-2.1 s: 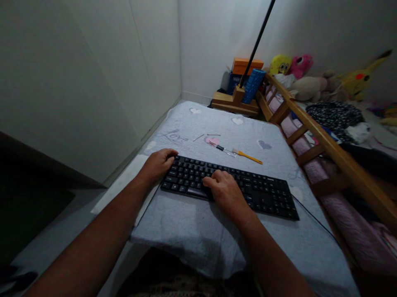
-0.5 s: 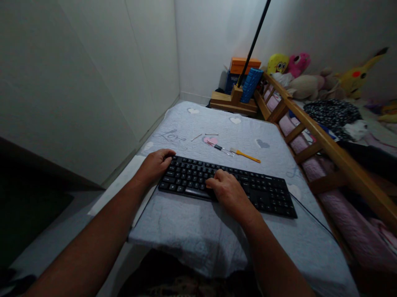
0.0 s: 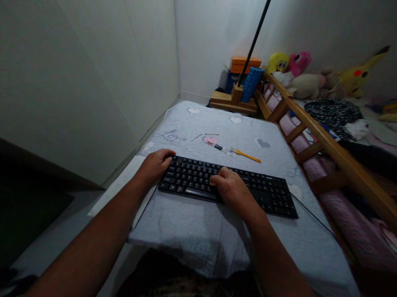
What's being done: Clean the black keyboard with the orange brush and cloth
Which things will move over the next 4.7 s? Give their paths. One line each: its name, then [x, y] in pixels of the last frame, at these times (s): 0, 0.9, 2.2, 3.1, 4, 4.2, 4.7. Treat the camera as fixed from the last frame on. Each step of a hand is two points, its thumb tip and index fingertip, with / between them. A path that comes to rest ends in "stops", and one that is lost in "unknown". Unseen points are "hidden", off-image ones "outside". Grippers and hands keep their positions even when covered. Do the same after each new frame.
small orange cloth: [212, 183] [220, 188] [219, 189] [234, 192] [244, 194] [227, 190] [211, 187]
right hand: [216, 183]/[211, 186] [224, 188]/[218, 189] [223, 188]/[216, 190] [240, 191]/[232, 194] [244, 192]/[239, 195] [231, 188]/[225, 192] [212, 187]/[208, 189]

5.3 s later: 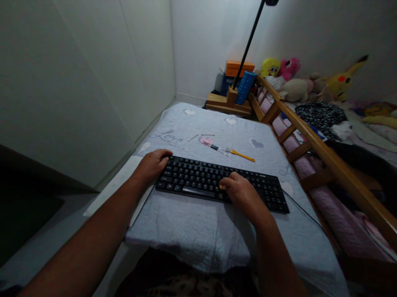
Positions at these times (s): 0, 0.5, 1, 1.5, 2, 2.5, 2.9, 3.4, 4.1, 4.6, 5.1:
small orange cloth: [222, 186] [210, 186] [222, 187] [211, 188] [219, 190] [227, 190] [207, 187] [218, 188] [205, 183] [210, 184] [203, 183]
right hand: [227, 186]/[219, 189] [212, 185]/[208, 188] [226, 185]/[219, 188] [214, 187]/[209, 190] [223, 188]/[216, 191] [230, 188]/[224, 191] [210, 185]/[205, 189] [222, 186]/[215, 190] [207, 181]/[203, 185] [214, 185]/[208, 187] [207, 182]/[201, 184]

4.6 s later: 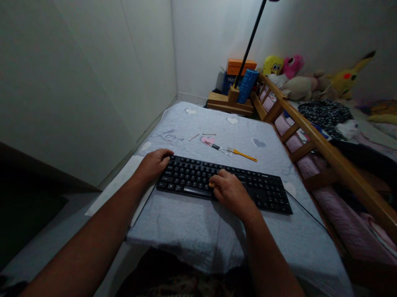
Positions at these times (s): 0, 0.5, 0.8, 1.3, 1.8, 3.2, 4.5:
right hand: [215, 185]/[209, 187] [208, 182]/[202, 184] [215, 185]/[210, 187] [211, 183]/[204, 184] [218, 185]/[212, 187] [219, 182]/[211, 181] [218, 184]/[209, 185]

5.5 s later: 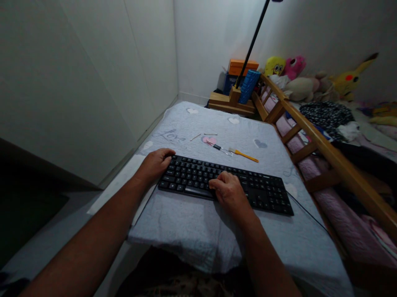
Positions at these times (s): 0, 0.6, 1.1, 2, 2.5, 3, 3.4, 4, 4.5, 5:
small orange cloth: [212, 186] [221, 181] [219, 182] [221, 185] [221, 179] [212, 187] [214, 191] [207, 191] [213, 190] [196, 194]
right hand: [218, 185]/[209, 187] [227, 182]/[217, 181] [225, 183]/[215, 182] [224, 185]/[218, 188] [225, 183]/[217, 180] [217, 189]/[209, 188] [217, 192]/[211, 194] [215, 192]/[205, 194] [218, 191]/[210, 192] [198, 191]/[193, 193]

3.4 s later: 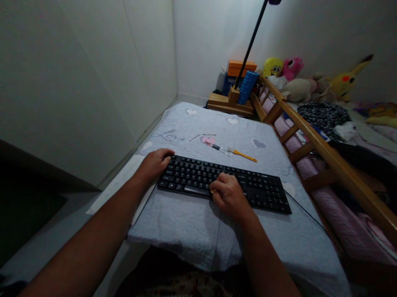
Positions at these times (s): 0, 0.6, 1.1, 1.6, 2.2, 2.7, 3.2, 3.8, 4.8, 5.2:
small orange cloth: [213, 191] [206, 190] [212, 189] [195, 193] [211, 198] [227, 199] [210, 190] [237, 192] [236, 193] [248, 195]
right hand: [216, 191]/[210, 194] [214, 192]/[205, 193] [218, 190]/[209, 192] [198, 191]/[192, 193] [216, 197]/[208, 199] [232, 198]/[223, 197] [214, 189]/[206, 189] [241, 192]/[232, 190] [242, 194]/[232, 192] [254, 197]/[244, 195]

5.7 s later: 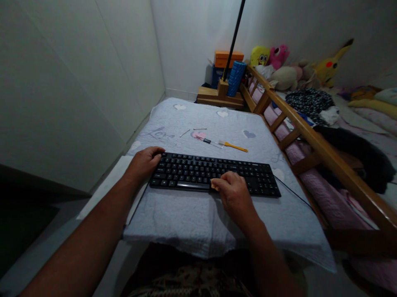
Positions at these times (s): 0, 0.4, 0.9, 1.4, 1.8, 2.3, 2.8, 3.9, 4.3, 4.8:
small orange cloth: [215, 185] [219, 190] [236, 190] [234, 186] [207, 183] [235, 183] [205, 177] [235, 174] [200, 171] [226, 171]
right hand: [222, 185]/[213, 184] [222, 189]/[215, 189] [240, 191]/[231, 189] [239, 186]/[230, 186] [211, 182]/[205, 184] [240, 182]/[231, 183] [208, 176]/[203, 177] [239, 173]/[231, 175] [201, 170]/[198, 171] [230, 170]/[222, 171]

